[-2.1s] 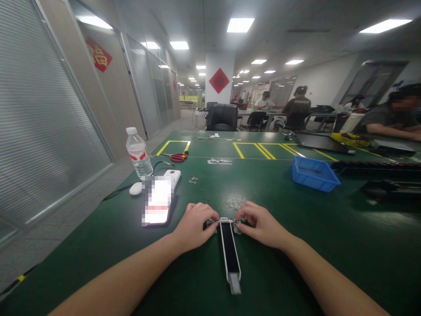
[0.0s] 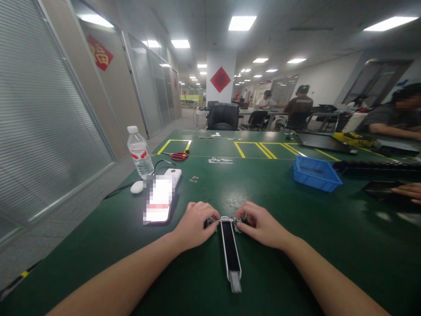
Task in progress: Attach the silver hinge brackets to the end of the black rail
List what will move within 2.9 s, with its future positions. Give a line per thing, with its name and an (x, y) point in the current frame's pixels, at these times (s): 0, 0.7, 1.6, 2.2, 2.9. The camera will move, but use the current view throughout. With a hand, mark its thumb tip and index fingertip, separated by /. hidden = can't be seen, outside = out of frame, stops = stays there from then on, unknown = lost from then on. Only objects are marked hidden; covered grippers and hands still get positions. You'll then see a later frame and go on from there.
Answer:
black rail with silver edges and hinge brackets: (230, 249) (231, 249) (231, 249) (235, 248) (244, 239)
left hand: (216, 223)/(219, 222) (214, 220)/(215, 223) (213, 223)/(215, 223) (214, 223)/(215, 223) (209, 214)/(211, 218)
right hand: (239, 224)/(237, 223) (239, 222)/(238, 224) (238, 221)/(237, 223) (236, 218)/(234, 213) (236, 233)/(233, 201)

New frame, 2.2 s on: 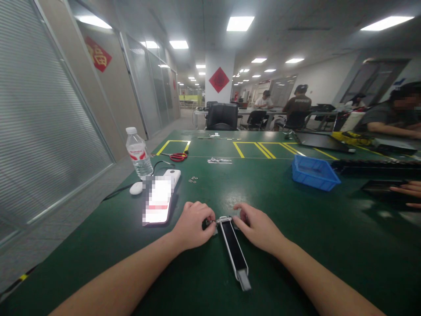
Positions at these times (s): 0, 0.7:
black rail with silver edges and hinge brackets: (234, 248) (244, 240)
left hand: (213, 224)/(214, 224) (208, 214)/(210, 219)
right hand: (235, 218)/(233, 213) (235, 234)/(232, 201)

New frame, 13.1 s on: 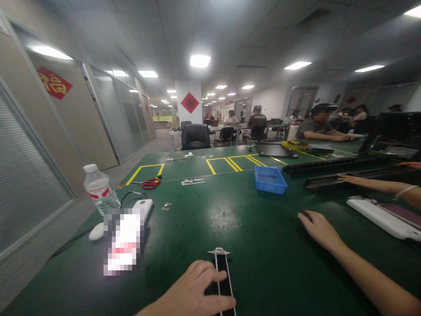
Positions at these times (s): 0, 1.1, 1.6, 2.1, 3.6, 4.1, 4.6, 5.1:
black rail with silver edges: (225, 285) (225, 279) (225, 281) (226, 280) (227, 283) (224, 281) (210, 285) (206, 284)
bunch of silver hinge brackets: hidden (181, 232) (184, 237) (180, 234) (167, 237) (165, 228) (161, 232) (161, 232)
left hand: (219, 313)/(236, 302) outside/(235, 289) (186, 247)/(190, 227) (181, 239)/(186, 236) (163, 233)/(168, 231) (169, 237)/(174, 233) (187, 254)/(198, 248) (188, 257)/(196, 255)
right hand: (298, 213)/(300, 212) (252, 203)/(257, 202) (206, 227)/(210, 219) (206, 235)/(201, 232) (206, 260)/(205, 253) (206, 267)/(201, 252) (195, 258)/(198, 252) (204, 247)/(203, 246)

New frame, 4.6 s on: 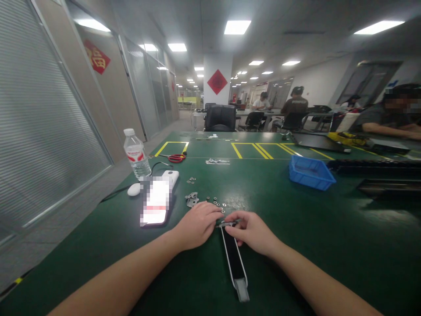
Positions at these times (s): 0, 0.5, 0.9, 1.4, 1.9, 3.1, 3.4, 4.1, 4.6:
black rail with silver edges: (234, 256) (230, 254) (229, 252) stops
left hand: (215, 223)/(226, 221) (216, 226)/(224, 226) (214, 223)/(222, 224) (214, 222)/(222, 223) (213, 222)/(221, 223) (214, 222)/(221, 220) (220, 224)/(222, 219) (204, 214)/(207, 216) (208, 221)/(212, 222)
right hand: (223, 229)/(225, 224) (231, 221)/(230, 220) (231, 211)/(221, 206) (234, 213)/(229, 210) (234, 213)/(230, 214) (236, 210)/(235, 216) (226, 219)/(226, 209) (236, 221)/(232, 224) (233, 222)/(233, 227)

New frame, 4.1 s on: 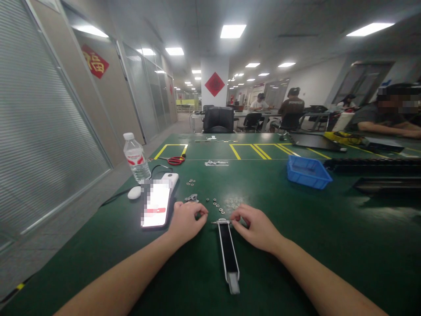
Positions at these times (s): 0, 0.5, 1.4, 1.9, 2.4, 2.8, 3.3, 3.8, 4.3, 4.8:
left hand: (204, 215)/(207, 217) (208, 222)/(212, 224) (210, 225)/(213, 225) (212, 225)/(214, 224) (213, 225)/(215, 221) (213, 225)/(215, 222) (215, 224)/(216, 222) (216, 225)/(216, 224) stops
right hand: (235, 222)/(232, 224) (233, 223)/(233, 227) (232, 224)/(233, 228) (233, 224)/(234, 228) (232, 224)/(233, 228) (233, 224)/(234, 228) (233, 223)/(234, 228) (233, 224)/(234, 228) (231, 223)/(231, 224) (226, 212)/(218, 207)

